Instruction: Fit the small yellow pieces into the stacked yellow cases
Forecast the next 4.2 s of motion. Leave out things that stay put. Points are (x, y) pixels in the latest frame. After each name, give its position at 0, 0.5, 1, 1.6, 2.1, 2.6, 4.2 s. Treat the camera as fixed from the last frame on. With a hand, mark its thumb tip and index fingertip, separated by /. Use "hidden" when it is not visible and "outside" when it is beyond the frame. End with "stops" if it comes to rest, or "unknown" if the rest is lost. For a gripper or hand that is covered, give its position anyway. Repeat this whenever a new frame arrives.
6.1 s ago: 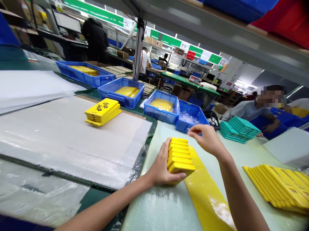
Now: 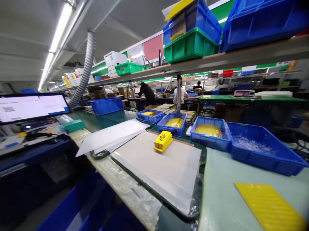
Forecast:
stack of yellow cases with black markings: (163, 141) (163, 141) (163, 139) (166, 157) (183, 161) (245, 202) (247, 196)

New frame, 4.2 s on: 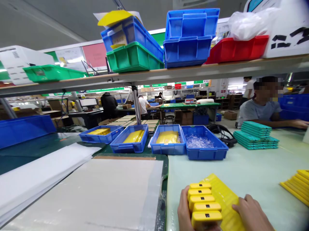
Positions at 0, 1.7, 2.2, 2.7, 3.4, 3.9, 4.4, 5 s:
stack of yellow cases with black markings: (204, 205) hidden hidden (205, 209) (206, 211) stops
right hand: (236, 207)/(235, 214) (236, 203)/(237, 210) (236, 202)/(232, 206) (235, 203)/(234, 203) (237, 203)/(234, 202) (236, 204)/(232, 199) (237, 205)/(235, 199) (233, 198)/(237, 200)

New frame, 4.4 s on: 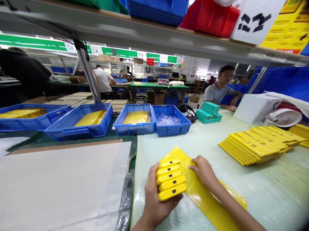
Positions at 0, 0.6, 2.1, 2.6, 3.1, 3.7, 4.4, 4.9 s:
stack of yellow cases with black markings: (171, 180) (171, 180) (171, 172) (172, 173) (172, 173) (171, 173) (169, 170) (169, 170)
small yellow strip: hidden (192, 168) (161, 158) hidden hidden hidden hidden hidden
small yellow strip: hidden hidden hidden (181, 147) (165, 161) (164, 163) hidden hidden
left hand: (182, 195)/(163, 165) (183, 195)/(164, 165) (180, 179)/(156, 157) (182, 184)/(159, 158) (182, 184)/(153, 156) (182, 183)/(154, 156) (179, 180)/(153, 154) (178, 178)/(154, 153)
right hand: (192, 166)/(191, 163) (190, 163)/(193, 164) (165, 151)/(167, 154) (177, 141)/(178, 140) (168, 155)/(168, 155) (167, 159)/(166, 159) (166, 147)/(174, 158) (195, 171)/(196, 177)

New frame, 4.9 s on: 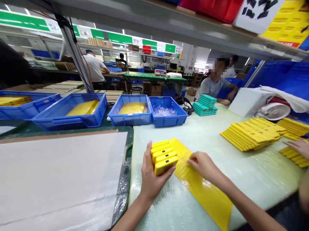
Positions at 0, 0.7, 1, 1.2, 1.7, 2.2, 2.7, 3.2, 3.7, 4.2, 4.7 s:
small yellow strip: hidden hidden hidden hidden (167, 147) (159, 154) (159, 155) hidden hidden hidden hidden
small yellow strip: hidden hidden hidden hidden (177, 157) (176, 165) (175, 164) (185, 162) (170, 152) (163, 158) hidden
left hand: (172, 165)/(149, 142) (174, 166)/(151, 143) (173, 166)/(150, 143) (174, 166)/(150, 143) (175, 167)/(153, 146) stops
right hand: (189, 159)/(189, 164) (187, 169)/(189, 173) (188, 168)/(188, 170) (185, 167)/(189, 168) (168, 143)/(172, 146) (165, 149)/(169, 155) (164, 149)/(168, 155) (174, 151)/(177, 157) (170, 145)/(173, 140) (167, 153)/(167, 147) (165, 145)/(167, 141)

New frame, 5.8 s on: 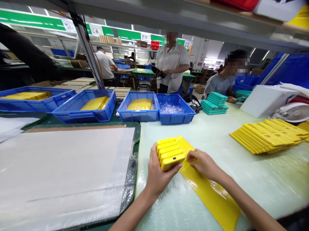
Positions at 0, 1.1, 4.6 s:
left hand: (180, 163)/(159, 142) (181, 166)/(159, 144) (173, 157)/(155, 142)
right hand: (194, 163)/(188, 162) (177, 155)/(180, 153) (172, 146)/(174, 148)

